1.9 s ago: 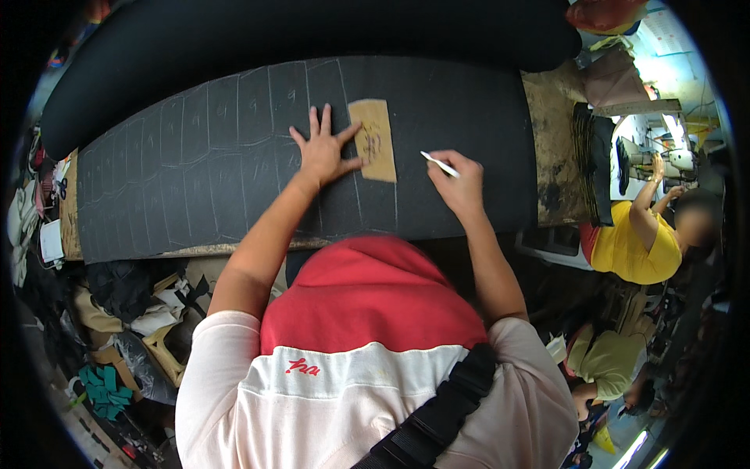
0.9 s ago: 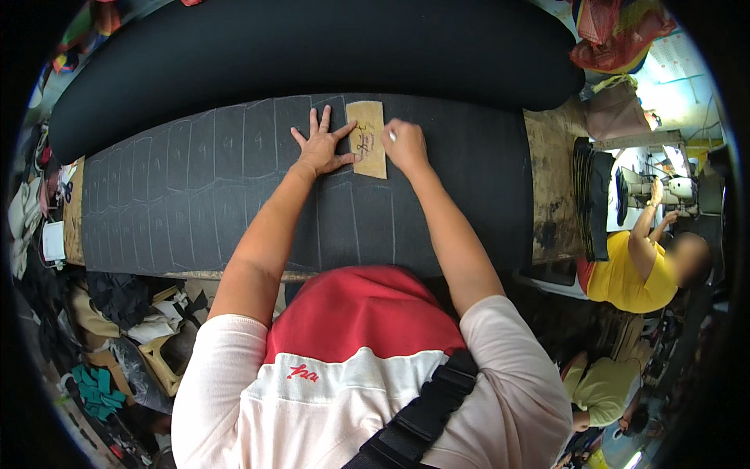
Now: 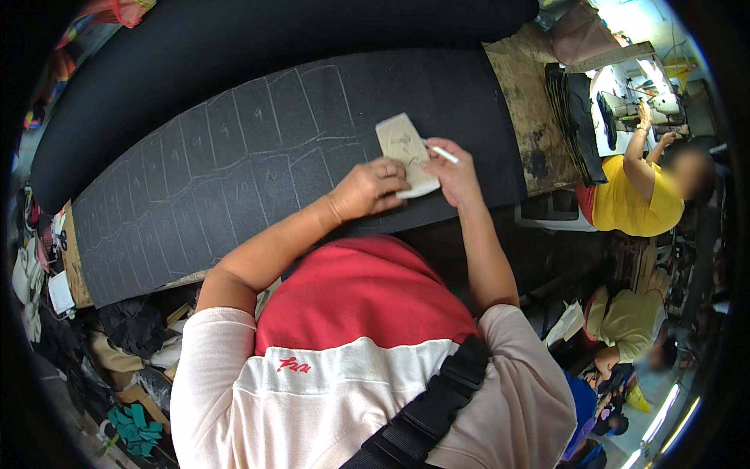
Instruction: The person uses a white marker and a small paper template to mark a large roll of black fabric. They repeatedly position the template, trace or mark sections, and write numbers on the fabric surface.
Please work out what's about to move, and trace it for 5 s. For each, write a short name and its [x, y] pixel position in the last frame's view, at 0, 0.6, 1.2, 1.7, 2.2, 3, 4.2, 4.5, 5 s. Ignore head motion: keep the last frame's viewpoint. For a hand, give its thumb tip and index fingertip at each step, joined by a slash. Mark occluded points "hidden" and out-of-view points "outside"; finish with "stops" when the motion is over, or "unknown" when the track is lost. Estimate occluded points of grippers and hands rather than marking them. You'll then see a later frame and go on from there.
brown cardboard template: [407, 155] [392, 180] [394, 179] [391, 179] [392, 177] [367, 104] [435, 114] [425, 176] [424, 178]
white marking pencil: [442, 152] [405, 150] [416, 159] [407, 227] [472, 188] [358, 67] [474, 131] [453, 181] [419, 140]
left hand: [394, 195]/[403, 183] [388, 215]/[389, 176] [391, 216]/[389, 178] [390, 214]/[388, 176] [386, 208]/[387, 170] [363, 129]/[360, 97] [428, 147]/[435, 141] [421, 210]/[435, 179] [419, 202]/[424, 173]
right hand: [424, 158]/[423, 143] [395, 153]/[396, 147] [406, 156]/[408, 155] [401, 227]/[403, 223] [459, 185]/[461, 182] [351, 67]/[353, 65] [462, 128]/[453, 116] [439, 190]/[442, 170] [413, 139]/[413, 135]

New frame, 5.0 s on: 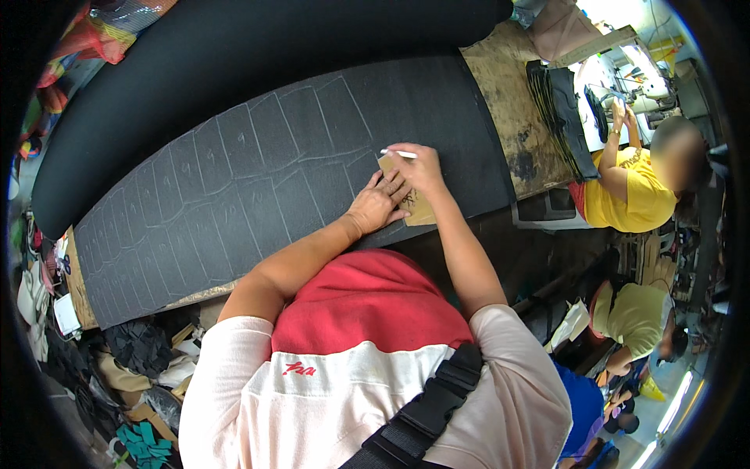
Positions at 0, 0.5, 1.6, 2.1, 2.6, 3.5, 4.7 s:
brown cardboard template: [409, 190] [407, 186] [377, 113] [379, 112] [375, 110] [442, 178] [438, 181]
white marking pencil: [400, 154] [436, 185] [391, 95] [392, 74] [397, 140] [470, 188] [474, 214]
left hand: [405, 215]/[408, 185] [405, 213]/[409, 184] [373, 136]/[379, 110] [375, 136]/[380, 111] [373, 133]/[378, 109] [436, 220]/[454, 191] [436, 207]/[443, 178]
right hand: [394, 153]/[394, 148] [426, 179]/[429, 181] [381, 93]/[384, 92] [383, 74]/[386, 75] [393, 140]/[394, 141] [452, 195]/[456, 180] [466, 205]/[469, 202]

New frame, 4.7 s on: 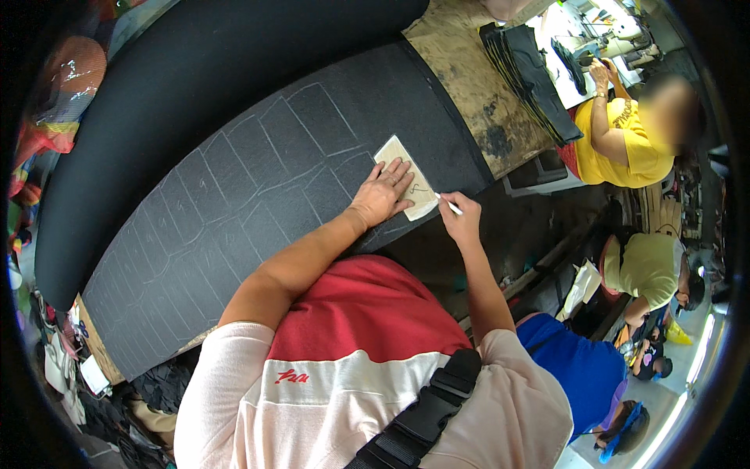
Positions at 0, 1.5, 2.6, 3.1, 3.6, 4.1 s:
brown cardboard template: [407, 178] [360, 109] [365, 106] [407, 121] [432, 165] [431, 165]
white marking pencil: [450, 205] [359, 68] [375, 147] [446, 123] [465, 167] [428, 134]
left hand: [409, 205]/[411, 173] [365, 132]/[363, 104] [358, 121]/[352, 92] [412, 145]/[416, 142] [429, 198]/[438, 170] [435, 192]/[431, 166]
right hand: [440, 197]/[442, 194] [345, 71]/[349, 70] [362, 141]/[364, 139] [461, 117]/[435, 115] [447, 173]/[452, 158] [418, 135]/[418, 132]

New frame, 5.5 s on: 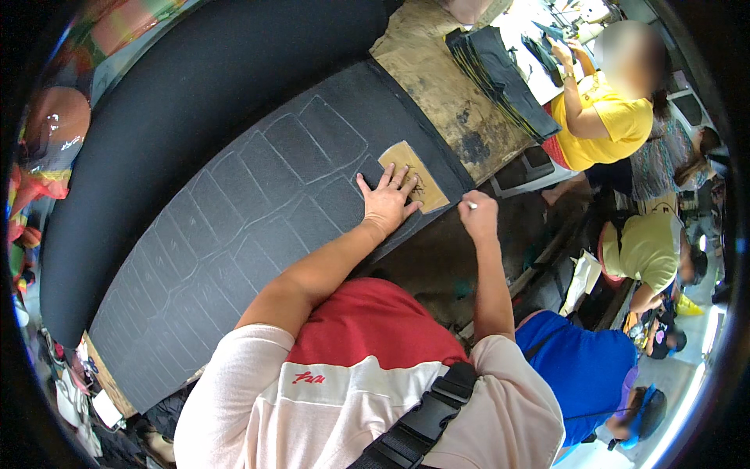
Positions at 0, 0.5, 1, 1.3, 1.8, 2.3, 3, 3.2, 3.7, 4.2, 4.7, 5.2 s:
brown cardboard template: [414, 177] [362, 115] [362, 119] [365, 117] [364, 116] [217, 210] [200, 252] stops
white marking pencil: [471, 205] [404, 129] [358, 84] [378, 94] [406, 140] [309, 156] [157, 306] [150, 313] [140, 318] [141, 316] [138, 308] [143, 302]
left hand: [419, 204]/[414, 179] [367, 137]/[363, 113] [372, 142]/[364, 120] [373, 141]/[365, 119] [371, 140]/[365, 118] [234, 221]/[209, 207] [135, 309]/[117, 286] [127, 320]/[116, 294] [120, 316]/[120, 301] [128, 315]/[132, 312] [125, 308]/[128, 293] [134, 301]/[137, 289]
right hand: [460, 199]/[463, 194] [395, 127]/[395, 126] [348, 84]/[350, 84] [370, 95]/[373, 93] [401, 137]/[402, 135] [319, 162]/[311, 150] [161, 307]/[155, 303] [153, 310]/[146, 311] [144, 321]/[143, 314] [144, 321]/[138, 312] [140, 318]/[133, 306] [142, 312]/[137, 302]

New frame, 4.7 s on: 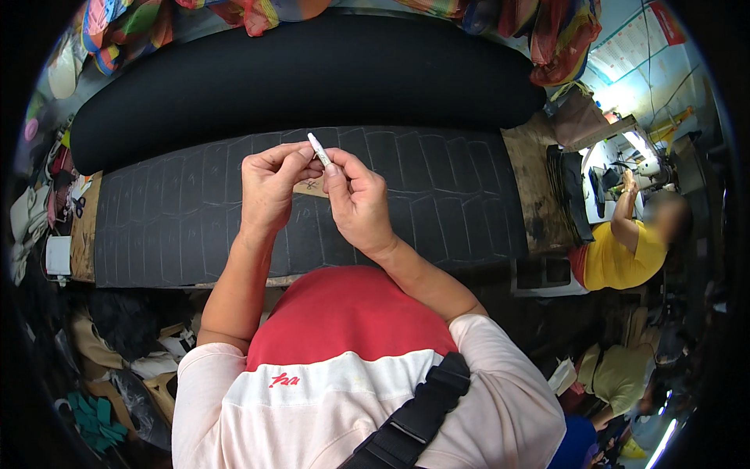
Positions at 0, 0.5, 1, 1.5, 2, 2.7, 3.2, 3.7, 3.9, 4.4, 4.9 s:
white marking pencil: [323, 158] [326, 160] [325, 165] [241, 214] [191, 191] [145, 181] [143, 185] [132, 179] [121, 174] [110, 170] [109, 168]
thin white paper strip: hidden hidden hidden [232, 201] [174, 206] [115, 199] [112, 192] [113, 189] [107, 184] [104, 179] [99, 174]
left hand: [305, 148]/[315, 142] [309, 153]/[317, 149] [314, 156]/[317, 157] [223, 204]/[227, 201] [158, 222]/[161, 218] [92, 219]/[95, 217] [87, 212]/[89, 213] [96, 211]/[99, 212] [94, 207]/[97, 207] [94, 201]/[96, 202] [87, 194]/[89, 193]
right hand: [329, 165]/[319, 153] [330, 164]/[323, 154] [315, 163]/[311, 146] [233, 199]/[230, 194] [185, 186]/[184, 186] [145, 174]/[143, 174] [140, 169]/[141, 167] [132, 161]/[132, 164] [121, 155]/[122, 158] [112, 150]/[113, 152] [112, 147]/[112, 151]

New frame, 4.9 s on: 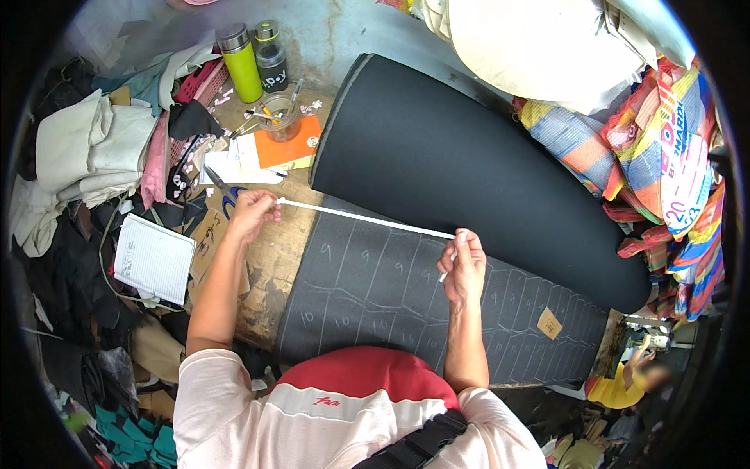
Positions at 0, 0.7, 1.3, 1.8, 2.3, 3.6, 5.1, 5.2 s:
white marking pencil: [449, 263] [433, 265] [397, 267] [385, 266] [371, 243] [363, 260] [472, 305] [491, 318]
thin white paper strip: [367, 218] [388, 251] [359, 246] [322, 284] [255, 122] hidden hidden hidden
left hand: [272, 198]/[278, 197] [343, 262]/[341, 268] [322, 226]/[318, 236] [323, 229]/[316, 243] [242, 99]/[247, 98] [277, 104]/[279, 93] [350, 264]/[344, 251] [352, 267]/[347, 254]
right hand: [464, 232]/[456, 235] [445, 229]/[433, 235] [398, 250]/[393, 252] [370, 265]/[374, 260] [362, 241]/[366, 240] [361, 261]/[365, 257] [467, 306]/[474, 299] [487, 319]/[493, 312]

